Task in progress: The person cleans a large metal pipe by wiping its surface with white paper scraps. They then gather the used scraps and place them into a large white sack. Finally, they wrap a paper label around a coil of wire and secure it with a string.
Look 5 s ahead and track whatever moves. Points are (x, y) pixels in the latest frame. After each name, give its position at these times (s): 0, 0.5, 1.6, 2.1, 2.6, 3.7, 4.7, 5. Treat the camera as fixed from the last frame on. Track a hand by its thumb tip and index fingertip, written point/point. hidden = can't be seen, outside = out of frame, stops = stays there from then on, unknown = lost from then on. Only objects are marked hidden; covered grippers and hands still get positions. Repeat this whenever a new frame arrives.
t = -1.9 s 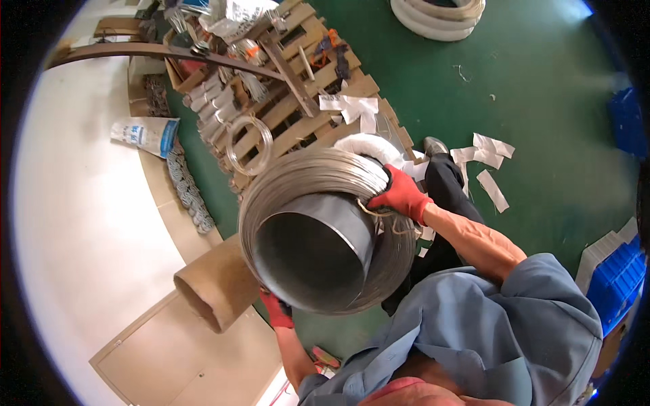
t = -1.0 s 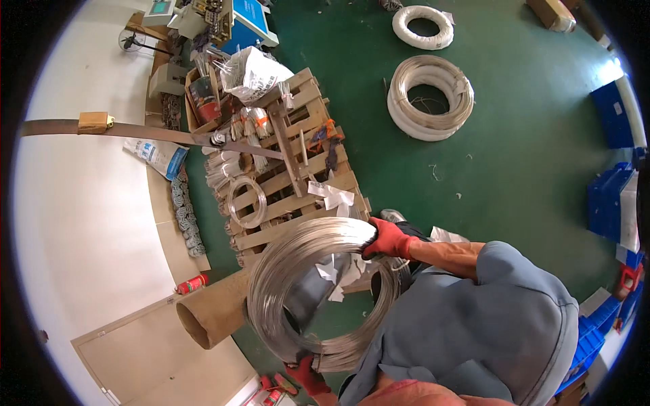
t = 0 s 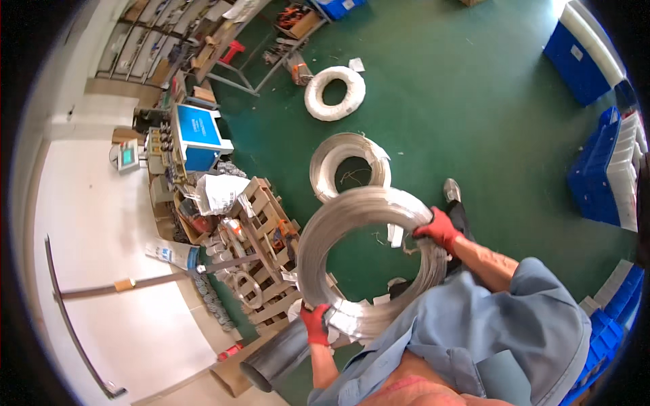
bare silver wire coil: (372, 264) (377, 41) outside (321, 22) (317, 19) (329, 35) hidden hidden
left hand: (326, 305)/(314, 294) (339, 129)/(331, 123) (326, 42)/(324, 48) (347, 53)/(340, 61) (351, 49)/(341, 60) (376, 68)/(377, 73) (436, 88)/(442, 92) (479, 159)/(484, 162)
right hand: (416, 231)/(427, 211) (441, 89)/(449, 86) (353, 10)/(358, 9) (352, 25)/(353, 20) (349, 27)/(342, 21) (366, 46)/(367, 49) (331, 108)/(329, 112) (357, 181)/(355, 184)

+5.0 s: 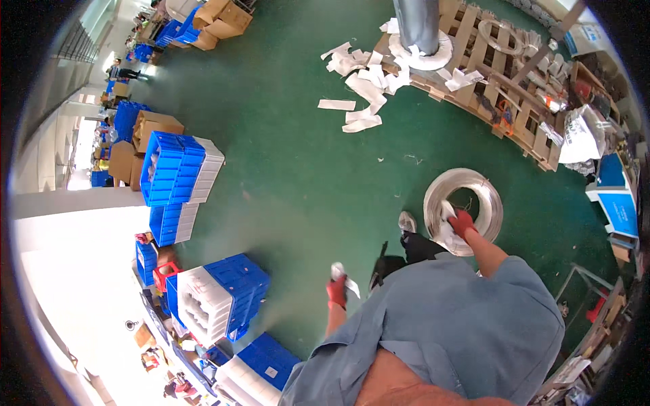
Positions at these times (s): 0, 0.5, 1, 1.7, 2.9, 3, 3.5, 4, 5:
bunch of white paper scraps: (361, 81) (361, 81) (361, 81) (361, 81) (376, 82) (372, 82) (374, 81) (371, 87) (360, 96)
left hand: (344, 275)/(340, 273) (355, 124)/(360, 125) (333, 120)/(332, 123) (368, 90)/(365, 93) (376, 75)/(383, 71) (368, 70)/(375, 66) (379, 75)/(386, 65) (371, 98)/(381, 93) (331, 106)/(317, 98)
right hand: (449, 217)/(451, 212) (355, 142)/(357, 134) (414, 70)/(427, 75) (435, 81)/(436, 82) (418, 95)/(420, 88) (416, 94)/(417, 87) (392, 87)/(392, 83) (387, 96)/(391, 89) (371, 112)/(367, 104)

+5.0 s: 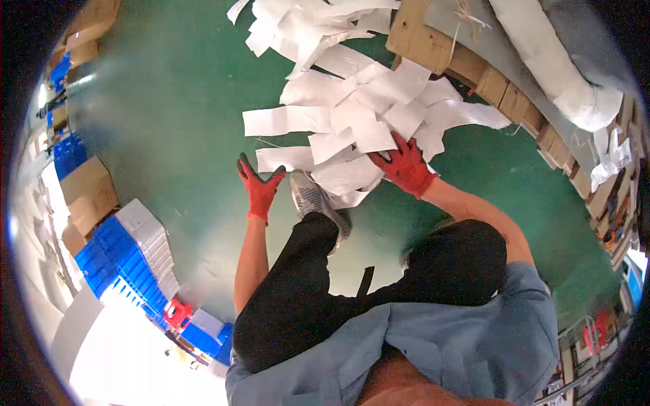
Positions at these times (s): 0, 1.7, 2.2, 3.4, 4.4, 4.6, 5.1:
bunch of white paper scraps: (350, 107) (348, 26) (339, 42) (324, 27) (333, 66) (337, 66) (330, 58)
thin white string: hidden (321, 39) hidden outside (307, 6) stops
left hand: (285, 169)/(246, 153) (321, 43)/(331, 37) (315, 53)/(320, 54) outside (322, 25)/(335, 9) (326, 25)/(339, 10) (326, 21)/(335, 5)
right hand: (387, 174)/(376, 155) outside outside outside (429, 15)/(462, 6) (442, 55)/(464, 46) (311, 119)/(346, 87)

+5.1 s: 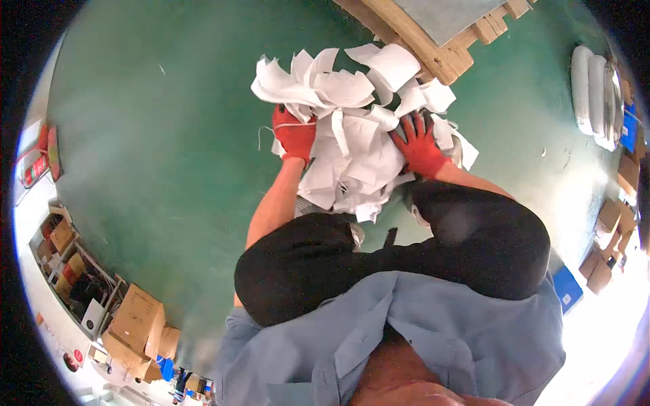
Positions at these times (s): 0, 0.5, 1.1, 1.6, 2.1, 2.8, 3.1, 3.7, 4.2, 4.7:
bunch of white paper scraps: (350, 127) (325, 101) (319, 107) (271, 138) (342, 161) (371, 171) (265, 121) (183, 205) (179, 217) hidden
thin white string: (286, 125) (315, 135) (296, 135) hidden hidden (349, 159) hidden hidden hidden hidden
left hand: (314, 112)/(299, 97) (345, 126)/(324, 103) (324, 124)/(311, 106) (273, 150)/(260, 136) (321, 195)/(331, 160) (364, 173)/(364, 152) (252, 144)/(243, 131) (195, 218)/(195, 205) (181, 243)/(186, 225) unknown
right hand: (403, 170)/(394, 127) (344, 87)/(336, 79) (333, 129)/(331, 114) (385, 126)/(358, 94) (449, 142)/(444, 126) (430, 145)/(426, 128) (379, 104)/(384, 75) (267, 112)/(254, 113) (260, 105)/(263, 87) unknown

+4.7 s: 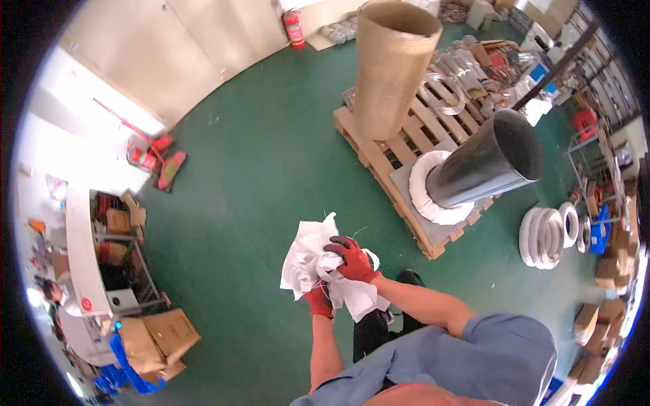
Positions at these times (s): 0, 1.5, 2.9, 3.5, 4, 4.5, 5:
bunch of white paper scraps: (323, 264) outside outside outside outside outside outside
thin white string: hidden (269, 18) outside outside outside outside outside
left hand: (324, 272)/(314, 262) (288, 7)/(296, 8) outside outside outside outside outside
right hand: (338, 263)/(327, 248) (269, 5)/outside outside outside outside outside outside

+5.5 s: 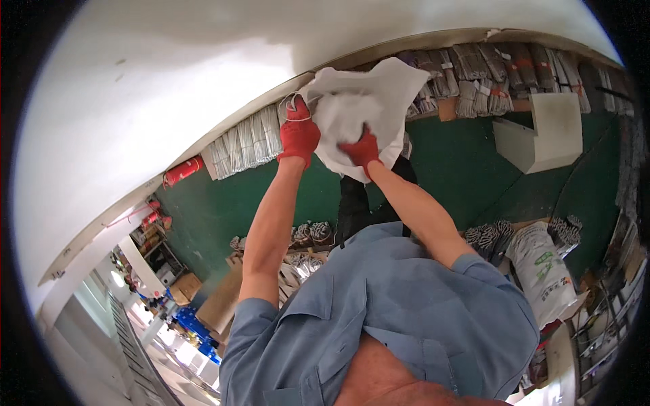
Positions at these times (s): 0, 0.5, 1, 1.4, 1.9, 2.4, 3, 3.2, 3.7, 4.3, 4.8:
bunch of white paper scraps: (347, 117) (250, 177) stops
large white sack with blue print: (357, 117) (350, 146) (325, 180) (311, 185) (320, 129) (304, 119) (327, 118) (343, 103) (331, 112) (326, 105) (326, 105)
thin white string: (297, 114) (262, 167) (249, 225) (240, 221) (253, 154) (237, 156) (267, 129) (284, 117) hidden hidden hidden
left hand: (309, 121)/(299, 96) (271, 160)/(257, 142) (257, 217)/(247, 207) (249, 212)/(238, 204) (256, 155)/(253, 143) (242, 152)/(238, 140) (274, 129)/(271, 120) (295, 119)/(293, 109) (289, 132)/(283, 116) (264, 193)/(251, 183) (275, 176)/(260, 159)
right hand: (345, 138)/(372, 119) (344, 160)/(330, 129) (344, 178)/(360, 138) (323, 171)/(321, 157) (324, 98)/(333, 80) (323, 81)/(330, 66) (313, 112)/(312, 82) (283, 137)/(283, 116) (317, 102)/(324, 97) (320, 94)/(322, 81) (280, 148)/(254, 144)

